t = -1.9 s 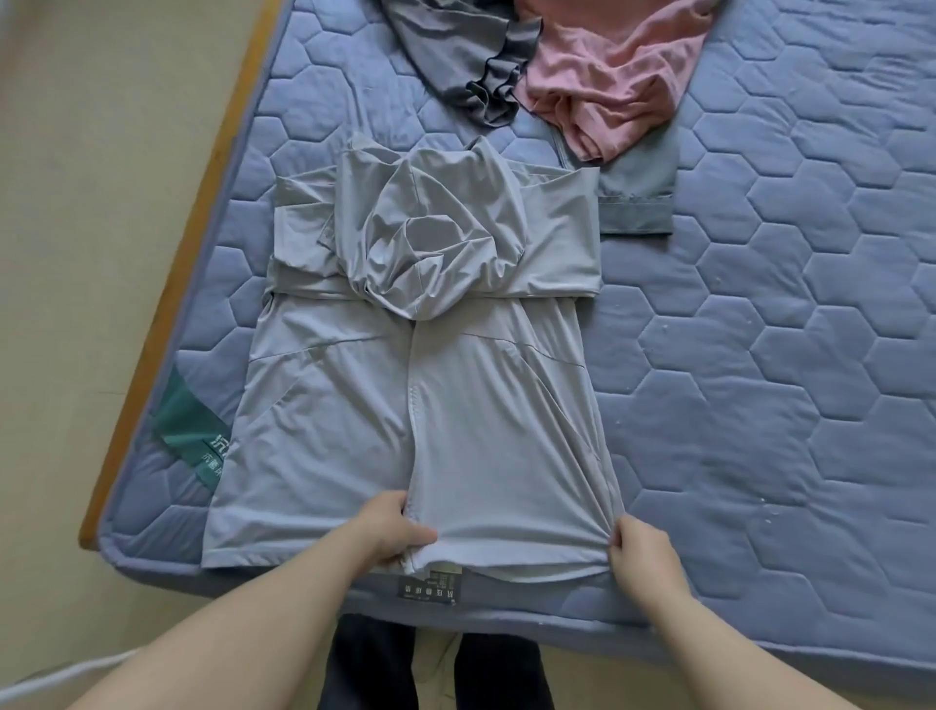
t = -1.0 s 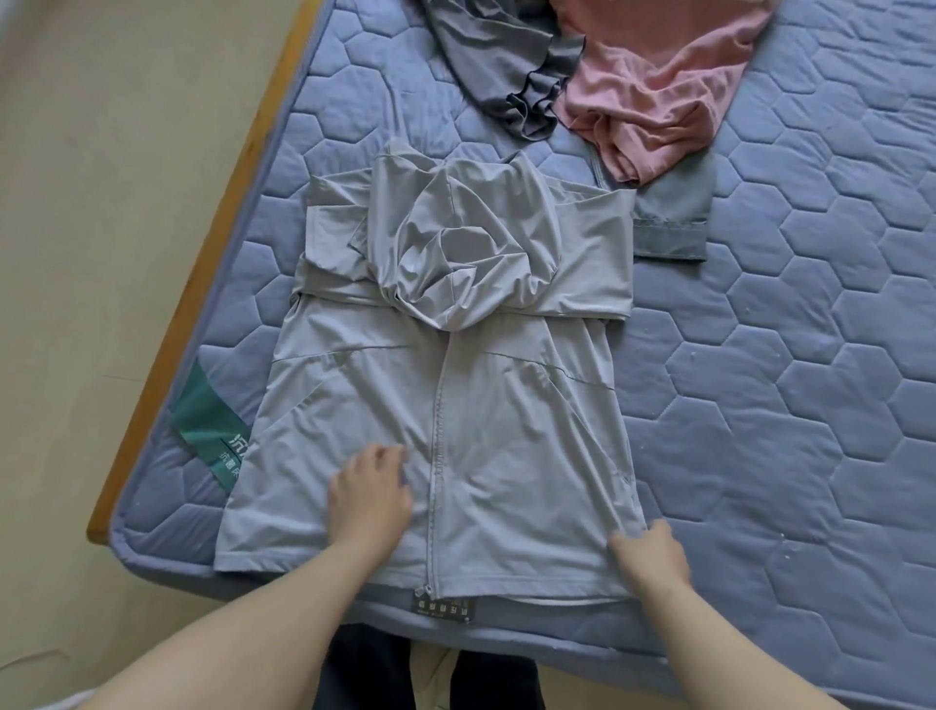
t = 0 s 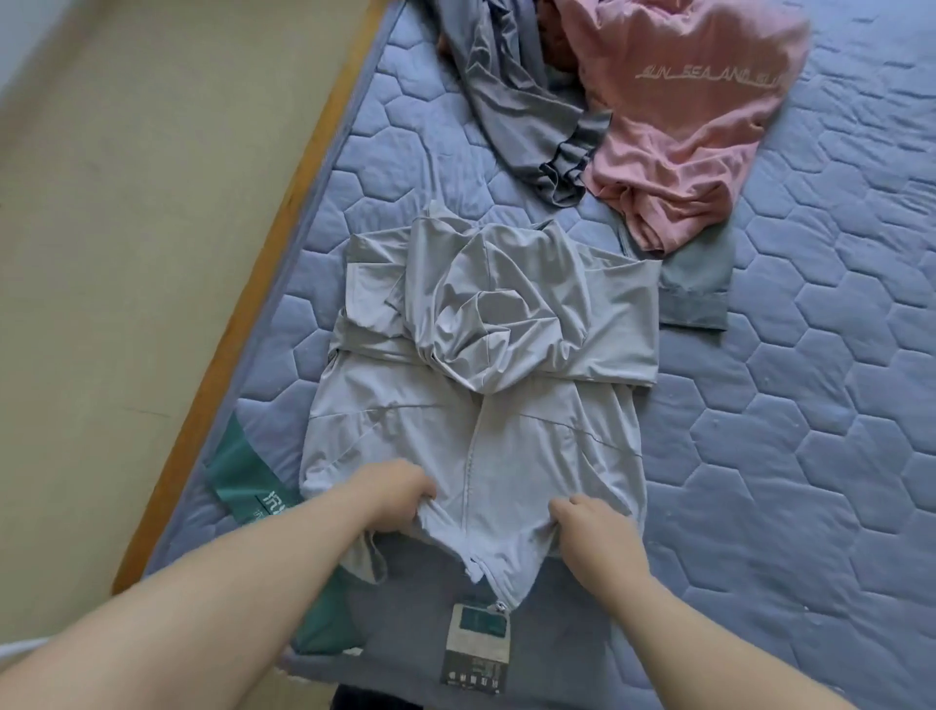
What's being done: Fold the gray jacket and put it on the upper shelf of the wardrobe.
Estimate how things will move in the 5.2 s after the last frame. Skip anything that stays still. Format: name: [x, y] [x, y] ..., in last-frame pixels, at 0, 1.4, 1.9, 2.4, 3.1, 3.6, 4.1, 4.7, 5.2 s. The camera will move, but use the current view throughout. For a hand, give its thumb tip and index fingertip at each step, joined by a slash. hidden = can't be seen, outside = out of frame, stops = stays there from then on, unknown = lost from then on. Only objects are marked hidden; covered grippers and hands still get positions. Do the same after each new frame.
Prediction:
light gray hooded jacket: [484, 392] [510, 320] [510, 388] [507, 391] [514, 405] [507, 394] [501, 399] [500, 399] [501, 414]
left hand: [409, 511]/[413, 510] [384, 355]/[371, 356] [362, 426]/[330, 415] [327, 452]/[313, 474] [346, 437]/[325, 402] [383, 346]/[401, 345] [393, 323]/[389, 272] [502, 322]/[491, 279] [506, 351]/[500, 339]
right hand: [572, 519]/[557, 522] [585, 363]/[591, 375] [632, 455]/[666, 456] [654, 468]/[657, 484] [652, 451]/[670, 440] [488, 385]/[486, 387] [571, 341]/[577, 308] [592, 333]/[599, 318] [511, 468]/[503, 492]

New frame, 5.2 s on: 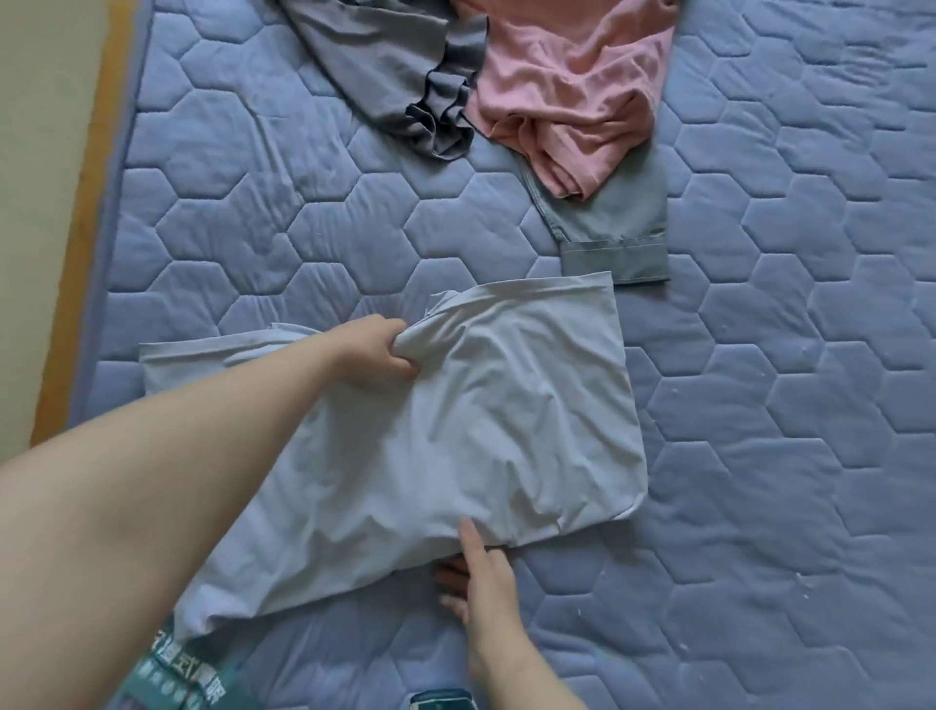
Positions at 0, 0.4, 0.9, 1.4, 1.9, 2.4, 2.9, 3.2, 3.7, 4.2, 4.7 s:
light gray hooded jacket: [424, 447] [412, 475] [432, 385] [414, 488] [417, 545] [412, 568] [413, 579] [446, 622] outside hidden hidden
left hand: [414, 366]/[406, 349] [401, 407]/[412, 397] [376, 250]/[388, 258] [338, 552]/[335, 528] [337, 601]/[325, 559] [324, 573]/[263, 560] [354, 568]/[346, 562] [363, 563]/[349, 547] outside/[647, 679] unknown
right hand: [447, 514]/[446, 539] [439, 516]/[435, 506] [586, 338]/[573, 343] [484, 533]/[491, 508] [484, 564]/[497, 553] [496, 570]/[531, 563] [485, 560]/[493, 548] [542, 582]/[542, 561] outside unknown

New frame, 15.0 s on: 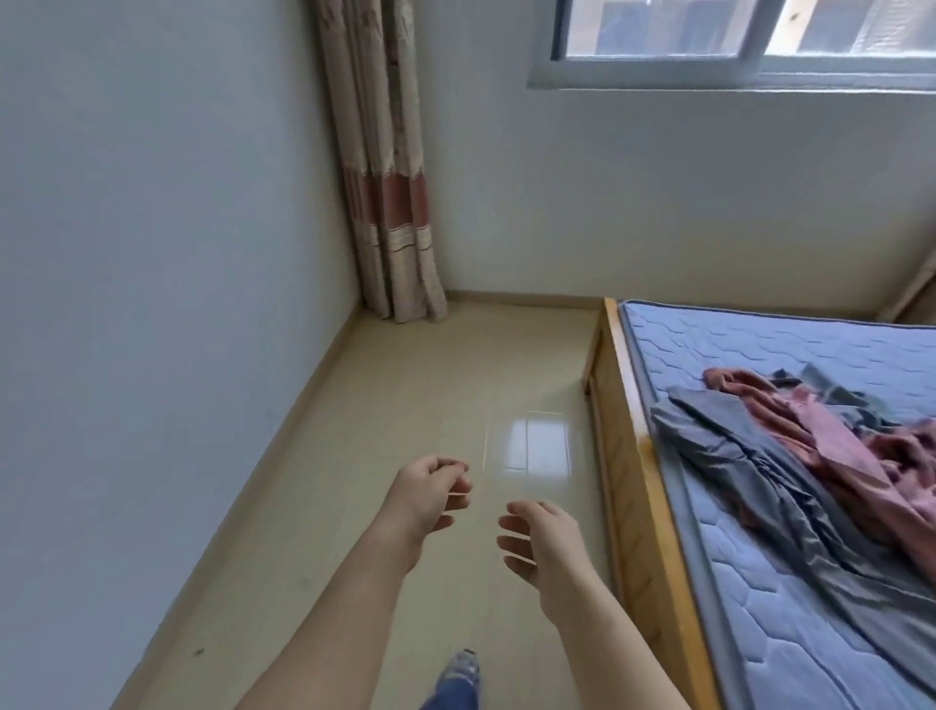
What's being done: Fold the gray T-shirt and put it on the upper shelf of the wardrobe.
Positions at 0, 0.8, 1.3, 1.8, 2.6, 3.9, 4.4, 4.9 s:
dark gray printed T-shirt: [797, 520] [797, 520] [797, 520] [747, 522] [774, 495] [861, 481] [833, 456] [910, 418]
left hand: [464, 458]/[475, 463] [722, 337]/[727, 341] [758, 362]/[760, 365] [686, 382]/[684, 386] [801, 368]/[805, 362] outside outside outside
right hand: [514, 501]/[506, 504] [763, 385]/[759, 381] [816, 411]/[815, 403] [758, 431]/[754, 425] [810, 405]/[807, 400] outside outside outside

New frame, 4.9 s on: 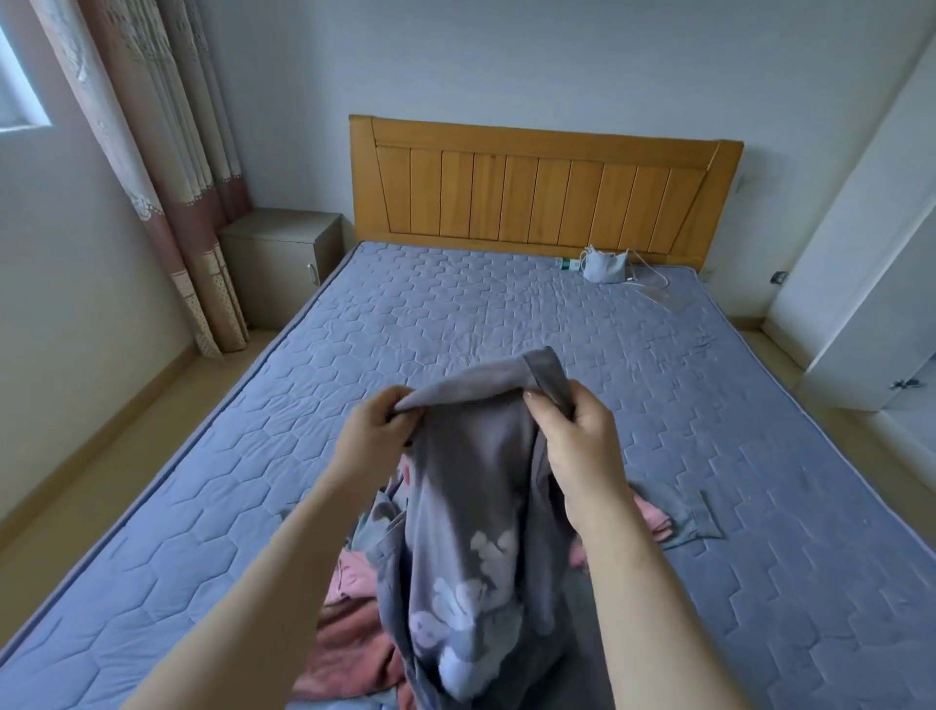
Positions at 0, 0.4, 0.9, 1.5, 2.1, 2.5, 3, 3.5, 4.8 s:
dark gray printed T-shirt: [468, 542] [463, 528] [534, 554] [570, 590] [728, 641] [890, 621] outside outside [725, 577]
left hand: [413, 408]/[428, 413] [486, 357]/[498, 339] [473, 481]/[480, 453] [505, 479]/[505, 465] [615, 488]/[604, 480] [816, 455]/[767, 387] outside [845, 461]/[876, 424] [605, 503]/[600, 495]
right hand: [516, 382]/[525, 400] [490, 381]/[502, 401] [563, 388]/[567, 406] [769, 475]/[761, 493] outside outside unknown

